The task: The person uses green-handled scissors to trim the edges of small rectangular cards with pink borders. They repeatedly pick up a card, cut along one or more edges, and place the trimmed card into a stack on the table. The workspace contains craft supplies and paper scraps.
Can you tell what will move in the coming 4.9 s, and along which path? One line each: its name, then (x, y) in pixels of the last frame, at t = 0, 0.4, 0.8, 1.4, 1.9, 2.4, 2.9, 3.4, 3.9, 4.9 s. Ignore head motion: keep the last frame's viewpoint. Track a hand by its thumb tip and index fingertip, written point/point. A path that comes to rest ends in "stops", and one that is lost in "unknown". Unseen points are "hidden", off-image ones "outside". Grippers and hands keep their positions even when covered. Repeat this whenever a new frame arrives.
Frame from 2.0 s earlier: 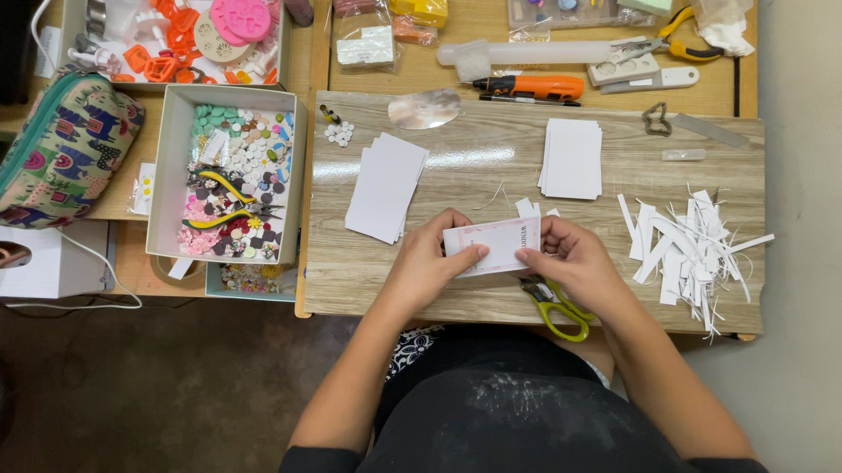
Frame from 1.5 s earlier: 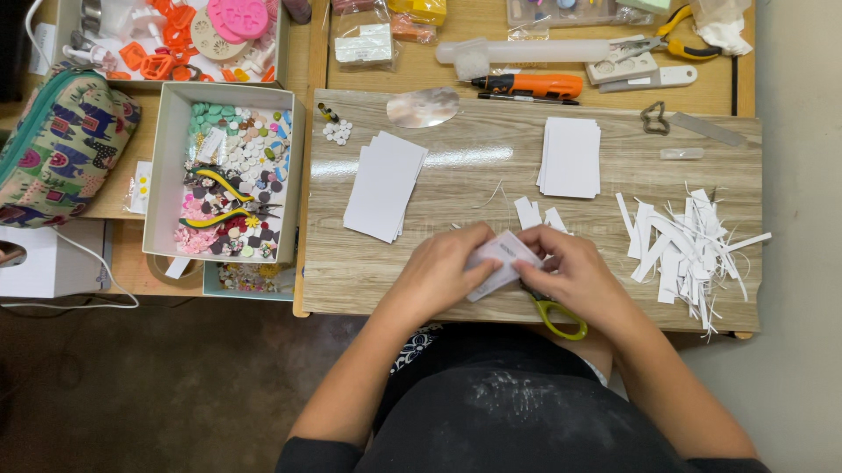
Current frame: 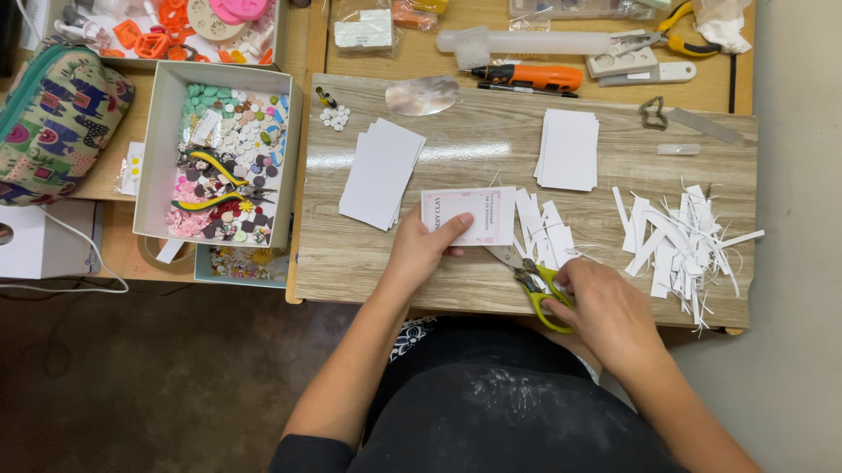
green-handled scissors: (530, 277) (551, 280) (564, 282) (555, 280) (555, 279) (553, 278) stops
pink-bordered printed card: (468, 217) (467, 208) (487, 201) (492, 214) (492, 215) (491, 215) (490, 216) (489, 215) (487, 215) (497, 229)
left hand: (477, 215)/(459, 212) (475, 205)/(456, 204) (489, 198)/(476, 196) (503, 211)/(487, 207) (503, 212)/(487, 209) (502, 214)/(486, 209) (500, 214)/(486, 209) (499, 214)/(484, 209) (499, 212)/(485, 209) (507, 224)/(494, 221)
right hand: (548, 305)/(564, 287) (567, 315)/(578, 301) (574, 335)/(554, 302) (561, 330)/(552, 302) (560, 331)/(550, 302) (557, 330)/(549, 302) (558, 330)/(549, 301) (547, 321)/(548, 306) (544, 318)/(550, 305) (545, 315)/(551, 310)

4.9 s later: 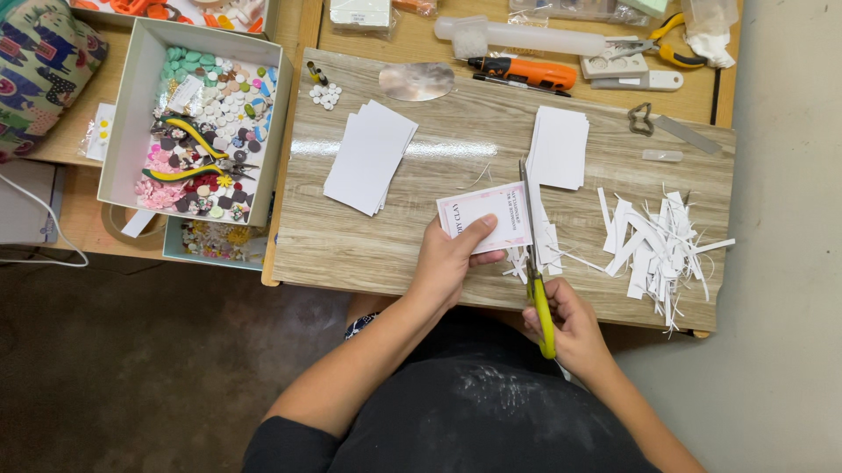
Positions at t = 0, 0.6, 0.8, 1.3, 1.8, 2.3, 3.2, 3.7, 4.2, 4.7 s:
green-handled scissors: (534, 268) (568, 237) (557, 223) (585, 197) (565, 213) (537, 277) (535, 276) stops
pink-bordered printed card: (485, 218) (504, 271) (503, 267) (505, 225) (496, 211) (478, 184) (486, 193) stops
left hand: (497, 214)/(483, 211) (507, 279)/(502, 263) (504, 277)/(497, 258) (514, 229)/(503, 215) (503, 218)/(494, 199) (475, 185)/(475, 181) (485, 192)/(484, 194) stops
right hand: (525, 309)/(532, 305) (530, 294)/(552, 264) (524, 279)/(542, 253) (521, 238)/(541, 227) (528, 255)/(537, 241) (537, 329)/(524, 290) (534, 326)/(526, 292) (532, 326)/(525, 292) (530, 324)/(525, 294) (523, 319)/(527, 305)

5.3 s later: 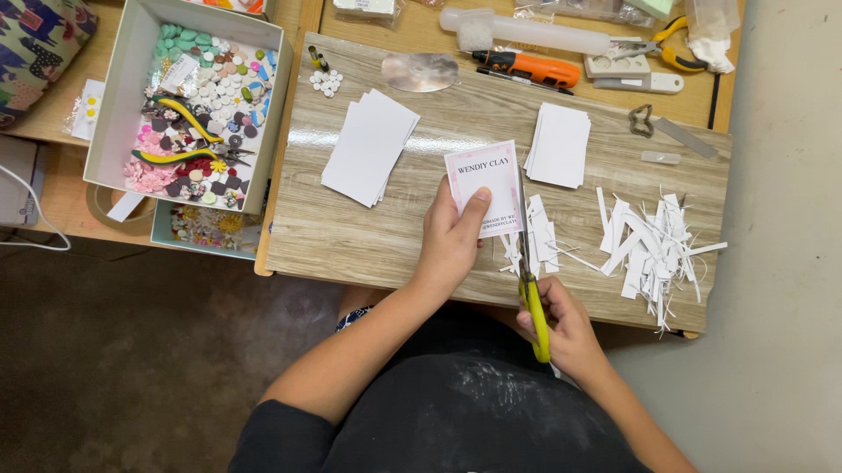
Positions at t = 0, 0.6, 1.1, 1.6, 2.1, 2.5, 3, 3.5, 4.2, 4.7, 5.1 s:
green-handled scissors: (529, 267) (530, 266) (534, 263) (535, 259) (532, 259) (563, 237) (559, 198) (550, 207) (579, 201) (576, 201) (607, 203)
pink-bordered printed card: (484, 189) (485, 190) (494, 204) (499, 213) (498, 213) (499, 234) (493, 266) (501, 236) (501, 233) (505, 242) (521, 209)
left hand: (483, 187)/(482, 191) (484, 189)/(481, 191) (495, 204)/(489, 195) (497, 216)/(493, 208) (496, 214)/(490, 205) (505, 242)/(499, 227) (493, 268)/(491, 247) (504, 231)/(486, 199) (504, 225)/(494, 217) (495, 229)/(481, 189) (510, 219)/(499, 210)
right hand: (517, 311)/(524, 302) (517, 311)/(529, 307) (519, 304)/(528, 299) (522, 303)/(532, 300) (518, 302)/(528, 302) (542, 281)/(554, 272) (518, 256)/(539, 236) (508, 266)/(527, 241) (530, 249)/(549, 235) (528, 258)/(552, 239) (533, 233)/(557, 224)

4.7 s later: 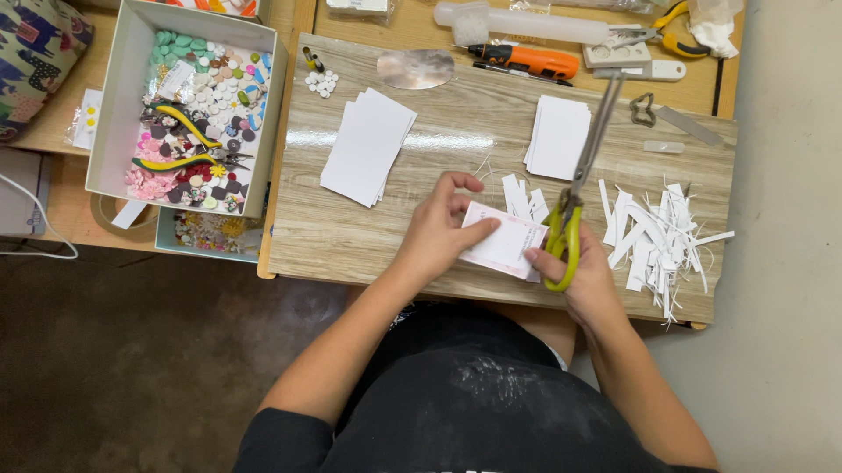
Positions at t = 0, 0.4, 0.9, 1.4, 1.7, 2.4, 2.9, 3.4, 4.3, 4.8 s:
green-handled scissors: (574, 197) (604, 198) (605, 194) (605, 188) (601, 204) (602, 179) (634, 134) (623, 121) (584, 142) (543, 167)
pink-bordered printed card: (503, 240) (518, 207) (517, 222) (521, 216) (524, 207) (520, 198) (547, 164) (560, 137) stops
small plain white card: hidden hidden hidden hidden hidden (490, 199) (515, 165) (499, 144) (507, 169) (477, 202)
left hand: (492, 228)/(477, 188) (506, 218)/(495, 209) (507, 225)/(499, 216) (501, 212)/(500, 206) (521, 223)/(499, 205) (500, 201)/(492, 194) (512, 164)/(503, 158) (493, 143)/(484, 140) (500, 165)/(493, 163) (467, 201)/(460, 192)
right hand: (527, 256)/(550, 236) (531, 230)/(555, 221) (539, 233)/(565, 224) (540, 228)/(567, 220) (533, 230)/(569, 220) (545, 213)/(575, 207) (572, 173)/(599, 171) (580, 155)/(602, 157) (542, 182)/(563, 172) (497, 210)/(527, 195)

